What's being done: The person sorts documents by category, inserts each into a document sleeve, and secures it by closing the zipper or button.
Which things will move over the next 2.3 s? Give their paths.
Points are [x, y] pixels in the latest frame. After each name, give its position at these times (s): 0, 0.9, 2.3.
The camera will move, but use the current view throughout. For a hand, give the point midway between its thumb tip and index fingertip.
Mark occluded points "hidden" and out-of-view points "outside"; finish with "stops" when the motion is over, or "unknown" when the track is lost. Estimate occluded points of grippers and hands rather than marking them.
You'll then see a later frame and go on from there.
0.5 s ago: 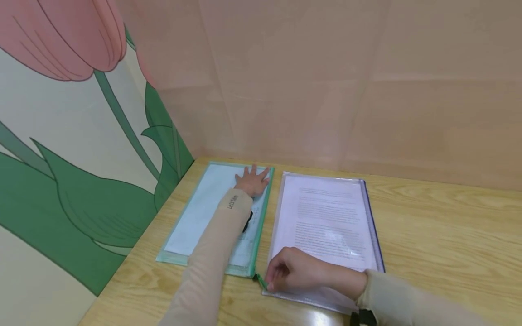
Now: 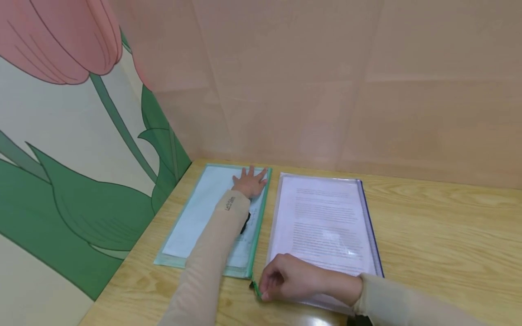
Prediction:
green zipper pull loop: [256, 291] [259, 287] [269, 277]
right hand: [272, 300] [276, 293] [301, 266]

